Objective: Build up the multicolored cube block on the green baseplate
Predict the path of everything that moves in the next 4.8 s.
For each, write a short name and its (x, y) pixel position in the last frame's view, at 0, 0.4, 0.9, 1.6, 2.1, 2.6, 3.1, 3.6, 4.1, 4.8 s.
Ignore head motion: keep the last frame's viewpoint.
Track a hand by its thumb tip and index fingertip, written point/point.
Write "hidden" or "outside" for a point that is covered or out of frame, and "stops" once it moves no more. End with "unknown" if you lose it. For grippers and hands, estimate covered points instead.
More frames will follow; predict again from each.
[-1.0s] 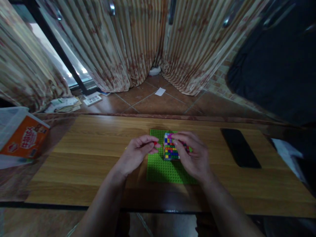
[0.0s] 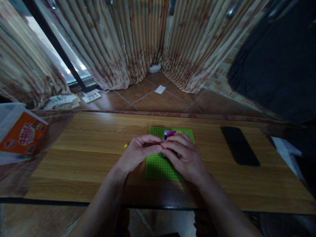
small red brick: (161, 146) (171, 140) (182, 132) (181, 133) (180, 132) hidden hidden hidden hidden hidden
left hand: (163, 150)/(163, 144) (164, 148)/(165, 142) (155, 138)/(154, 136) (155, 138)/(153, 136) (155, 138)/(153, 137) (136, 134)/(137, 133) (121, 152)/(131, 145) (136, 159)/(141, 151) (138, 162)/(143, 155) (139, 158)/(144, 151)
right hand: (163, 149)/(160, 148) (174, 142)/(169, 140) (183, 133)/(182, 132) (181, 134)/(180, 133) (181, 134)/(180, 133) (189, 135)/(189, 133) (144, 161)/(141, 159) (144, 158)/(142, 155) (145, 156)/(144, 160) (145, 163)/(143, 162)

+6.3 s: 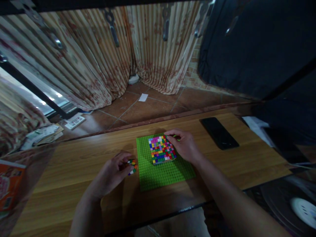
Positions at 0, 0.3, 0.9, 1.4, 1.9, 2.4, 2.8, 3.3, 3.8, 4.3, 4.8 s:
small green brick: hidden hidden hidden hidden hidden hidden (135, 176) (128, 186) (176, 133) (168, 136) (168, 136)
right hand: (168, 136)/(163, 136) (167, 136)/(164, 135) (167, 136)/(164, 135) (167, 137)/(165, 136) (154, 166)/(143, 169) (138, 175)/(135, 175) (136, 178)/(136, 180) (129, 187)/(125, 190) (177, 134)/(174, 131) (170, 136)/(166, 135) (169, 137)/(166, 135)

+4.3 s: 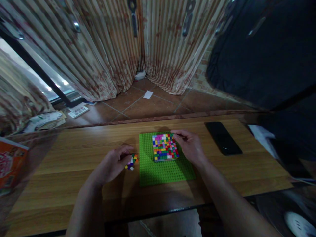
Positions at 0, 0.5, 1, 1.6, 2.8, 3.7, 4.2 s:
small orange brick: (135, 158) (135, 158) (135, 158) (135, 158) (135, 158) (135, 170) (168, 138)
left hand: (131, 157)/(135, 153) (131, 157)/(134, 153) (131, 157)/(135, 152) (132, 157)/(135, 153) (129, 159)/(139, 159) (129, 159)/(140, 158) (129, 157)/(138, 156)
right hand: (174, 135)/(170, 133) (173, 136)/(170, 134) (172, 136)/(170, 134) (182, 129)/(181, 127) (138, 164)/(136, 164) (140, 171)/(135, 174) (171, 139)/(171, 139)

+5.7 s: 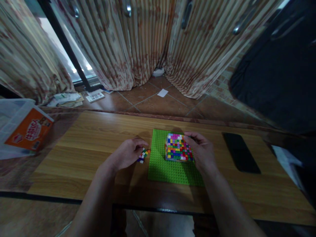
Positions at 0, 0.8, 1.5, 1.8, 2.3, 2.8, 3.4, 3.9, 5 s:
small red-orange brick: (149, 151) (149, 151) (147, 152) (147, 152) (166, 145) (193, 134) (187, 137) stops
left hand: (141, 148)/(149, 149) (141, 149)/(150, 150) (140, 151)/(146, 155) (139, 152)/(145, 156) (138, 152)/(146, 156) (140, 150)/(148, 153) stops
right hand: (183, 136)/(186, 135) (194, 132)/(193, 132) (153, 160)/(145, 149) (150, 154)/(144, 152) (147, 155)/(143, 161) (192, 134)/(192, 133) (187, 139)/(187, 138) (184, 138)/(187, 137) (184, 139)/(184, 136)

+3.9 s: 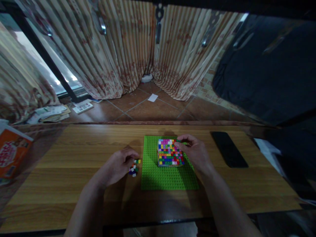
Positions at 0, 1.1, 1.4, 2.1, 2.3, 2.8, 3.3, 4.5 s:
small yellow brick: hidden hidden hidden hidden hidden (149, 162) (152, 167) (177, 144)
left hand: (134, 159)/(139, 160) (134, 160)/(140, 160) (133, 163)/(139, 164) (132, 164)/(133, 167) (135, 161)/(137, 165) (150, 165)/(153, 162) (153, 168)/(156, 154) (150, 164)/(154, 155)
right hand: (174, 143)/(177, 141) (174, 144)/(174, 140) (178, 144)/(178, 139) (181, 141)/(181, 139) (185, 139)/(184, 138) (159, 164)/(153, 161) (152, 171)/(148, 169) (178, 143)/(177, 142)

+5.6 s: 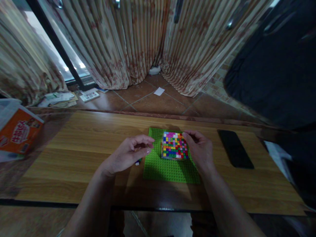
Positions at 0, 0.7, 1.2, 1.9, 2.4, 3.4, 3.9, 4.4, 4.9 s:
small pale pink brick: hidden hidden hidden hidden (153, 147) (187, 137) (186, 137) (184, 136) hidden
left hand: (152, 150)/(155, 144) (142, 142)/(143, 140) (140, 154)/(142, 155) (138, 151)/(140, 155) (156, 150)/(154, 144) (162, 149)/(162, 141) (165, 152)/(165, 144) (166, 154)/(165, 143) (167, 160)/(165, 140)
right hand: (183, 133)/(182, 134) (191, 130)/(187, 134) (190, 132)/(186, 135) (190, 132)/(186, 135) (164, 152)/(159, 147) (187, 137)/(186, 138) (185, 137)/(186, 133) (184, 137)/(185, 135) (189, 130)/(184, 133)

